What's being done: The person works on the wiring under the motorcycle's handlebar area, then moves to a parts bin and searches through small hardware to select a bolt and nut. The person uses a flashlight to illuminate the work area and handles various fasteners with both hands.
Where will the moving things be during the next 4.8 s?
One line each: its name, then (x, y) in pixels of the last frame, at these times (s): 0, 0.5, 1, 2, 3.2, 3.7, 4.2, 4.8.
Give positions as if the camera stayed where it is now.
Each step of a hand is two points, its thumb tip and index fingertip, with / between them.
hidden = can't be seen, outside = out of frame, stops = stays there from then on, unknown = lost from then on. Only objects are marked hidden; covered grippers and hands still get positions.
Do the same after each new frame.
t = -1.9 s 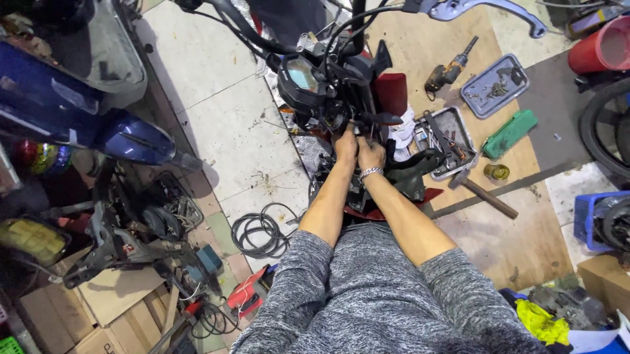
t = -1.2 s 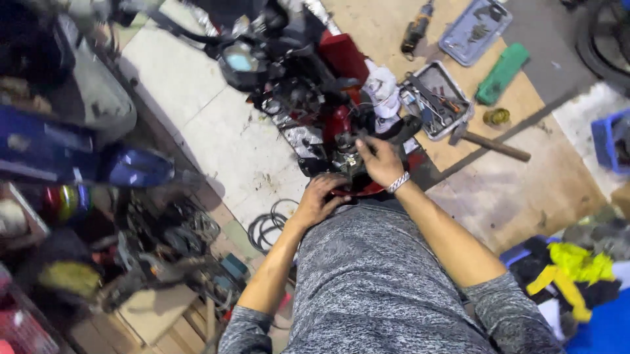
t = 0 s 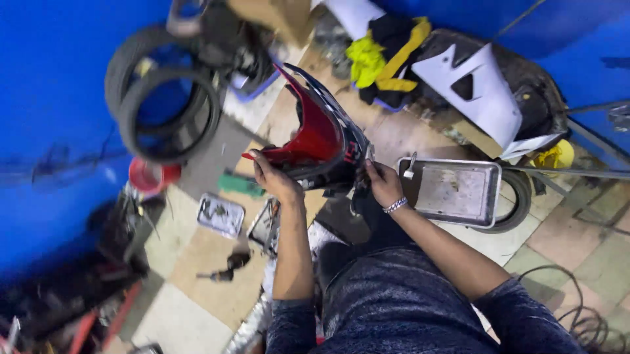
red and black motorcycle fairing: (317, 138) (369, 8) (370, 12) hidden hidden hidden hidden (373, 21)
blue-handled screwdriver: hidden hidden hidden (380, 329) outside stops
left hand: (257, 146)/(265, 145) outside (353, 35)/(349, 32) (386, 326)/(383, 316) outside outside outside (358, 327)/(360, 319)
right hand: (367, 160)/(361, 174) (413, 64)/(397, 72) (423, 61)/(408, 62) (390, 338)/(387, 331) outside outside outside (357, 288)/(360, 283)

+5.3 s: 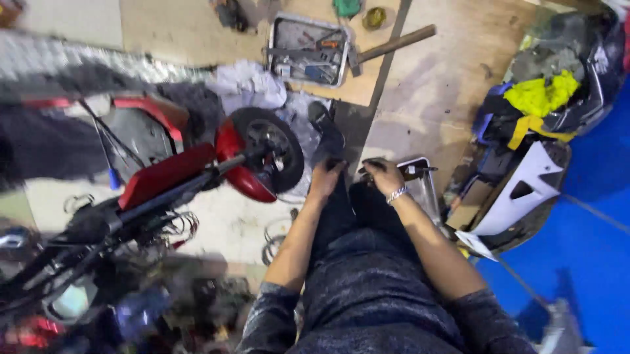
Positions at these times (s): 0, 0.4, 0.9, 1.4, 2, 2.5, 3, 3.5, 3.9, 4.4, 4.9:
long steel axle bolt: hidden hidden (321, 66) (333, 58) (352, 50) (360, 64) (362, 64) (356, 55) outside outside outside
left hand: (346, 159)/(346, 159) (347, 122)/(347, 122) (336, 75)/(333, 78) (347, 66)/(348, 71) (357, 55)/(362, 60) (366, 89)/(367, 85) (371, 91)/(372, 87) (365, 90)/(368, 94) (282, 11)/(277, 12) outside outside
right hand: (362, 160)/(363, 159) (354, 109)/(356, 111) (368, 103)/(368, 106) (369, 89)/(368, 92) (369, 91)/(370, 93) (362, 68)/(358, 69) (358, 69)/(358, 66) (348, 35)/(351, 34) outside outside outside

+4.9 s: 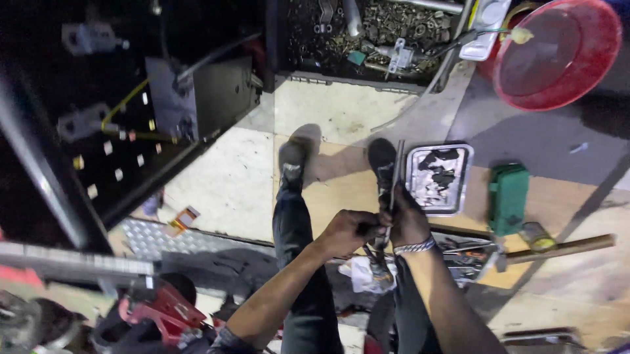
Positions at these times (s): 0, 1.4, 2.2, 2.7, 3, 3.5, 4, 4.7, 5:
long steel axle bolt: (395, 192) (341, 112) (338, 123) (342, 124) (341, 127) (340, 132) (339, 134) stops
silver handlebar clamp bracket: (324, 16) (324, 16) (324, 16) (324, 16) (324, 16) (324, 16) (328, 32) (363, 24) (363, 24)
left hand: (383, 228)/(379, 232) (315, 120)/(317, 118) (326, 82)/(319, 73) (325, 45)/(317, 27) (304, 45)/(303, 40) (316, 51)/(312, 39) (317, 50)/(317, 41) (330, 50)/(327, 44) (377, 48)/(379, 43)
right hand: (395, 183)/(384, 199) (337, 115)/(334, 124) (333, 125)/(332, 133) (334, 127)/(337, 130) (335, 130)/(336, 136) (336, 135)/(338, 138) (340, 141)/(343, 141) (330, 139)/(334, 136) (333, 140)/(338, 138)

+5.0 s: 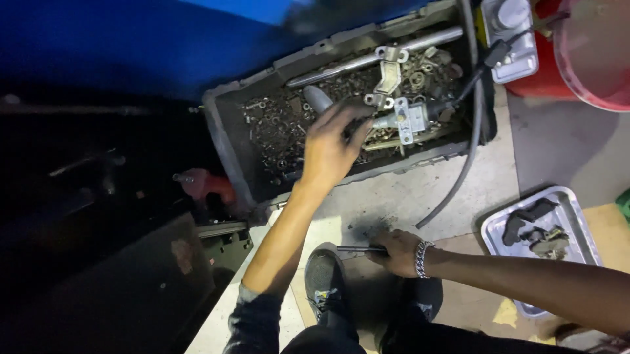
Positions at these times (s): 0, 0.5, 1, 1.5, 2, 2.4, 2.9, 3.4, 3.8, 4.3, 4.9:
long steel axle bolt: (366, 250) (384, 258) (393, 253) (407, 261) (432, 210) (417, 227) (440, 212) (488, 215) (474, 245) (453, 248) (440, 232)
ignition switch with cable: (408, 120) (408, 120) (314, 139) (325, 147) stops
small steel nut: hidden hidden hidden hidden hidden hidden hidden (463, 188) (437, 225) (427, 234) hidden
left hand: (374, 121)/(374, 113) (427, 107)/(410, 71) (326, 151)/(306, 125) (429, 70)/(423, 73) (397, 144)/(396, 134) (454, 94)/(436, 52) (427, 32)/(423, 45) (468, 192)/(469, 171) (435, 231)/(440, 210) (426, 243)/(429, 225) (410, 204)/(407, 188)
right hand: (367, 259)/(372, 251) (384, 263)/(390, 262) (393, 265)/(393, 255) (409, 267)/(410, 263) (440, 219)/(426, 228) (424, 237)/(415, 241) (449, 222)/(436, 227) (496, 228)/(496, 216) (486, 256)/(488, 245) (467, 259)/(463, 248) (451, 241)/(448, 233)

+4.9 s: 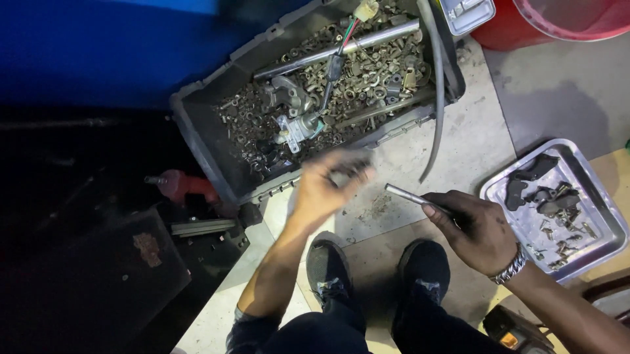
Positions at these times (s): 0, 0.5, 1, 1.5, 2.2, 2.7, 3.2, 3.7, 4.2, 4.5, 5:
long steel axle bolt: (413, 198) (419, 196) (435, 210) (378, 248) (320, 231) (382, 178) (413, 146) (429, 132) (421, 119) (410, 148) (413, 142)
ignition switch with cable: (298, 130) (275, 110) (251, 91) (264, 106) stops
small steel nut: hidden hidden hidden hidden hidden hidden hidden hidden (398, 98) (389, 131) hidden
left hand: (375, 172)/(369, 157) (337, 116)/(331, 100) (275, 99)/(269, 73) (376, 116)/(382, 78) (323, 142)/(314, 117) (391, 82)/(398, 68) (362, 73)/(359, 65) (401, 75)/(401, 63) (396, 101)/(397, 91) (389, 134)/(389, 119) (309, 121)/(295, 112)
right hand: (425, 205)/(422, 198) (429, 205)/(429, 198) (448, 224)/(446, 210) (389, 259)/(389, 243) (331, 229)/(328, 221) (391, 186)/(389, 187) (425, 157)/(413, 158) (438, 141)/(423, 144) (438, 133)/(431, 130) (418, 164)/(417, 155) (425, 151)/(417, 146)

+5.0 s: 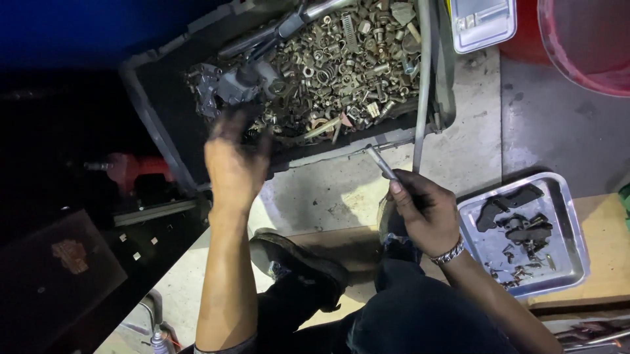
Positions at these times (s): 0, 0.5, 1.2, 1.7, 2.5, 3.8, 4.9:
long steel axle bolt: (386, 169) (391, 164) (388, 174) (369, 178) (395, 171) (357, 181) (370, 171)
left hand: (274, 128)/(260, 115) (334, 104)/(323, 99) (318, 146)/(312, 143) (211, 125)/(197, 101) (385, 71)/(384, 59) (237, 139)/(222, 143) (256, 148)/(244, 140)
right hand: (395, 182)/(389, 173) (401, 179)/(394, 173) (398, 189)/(394, 180) (376, 191)/(372, 184) (398, 188)/(395, 176) (364, 192)/(364, 184) (377, 178)/(369, 176)

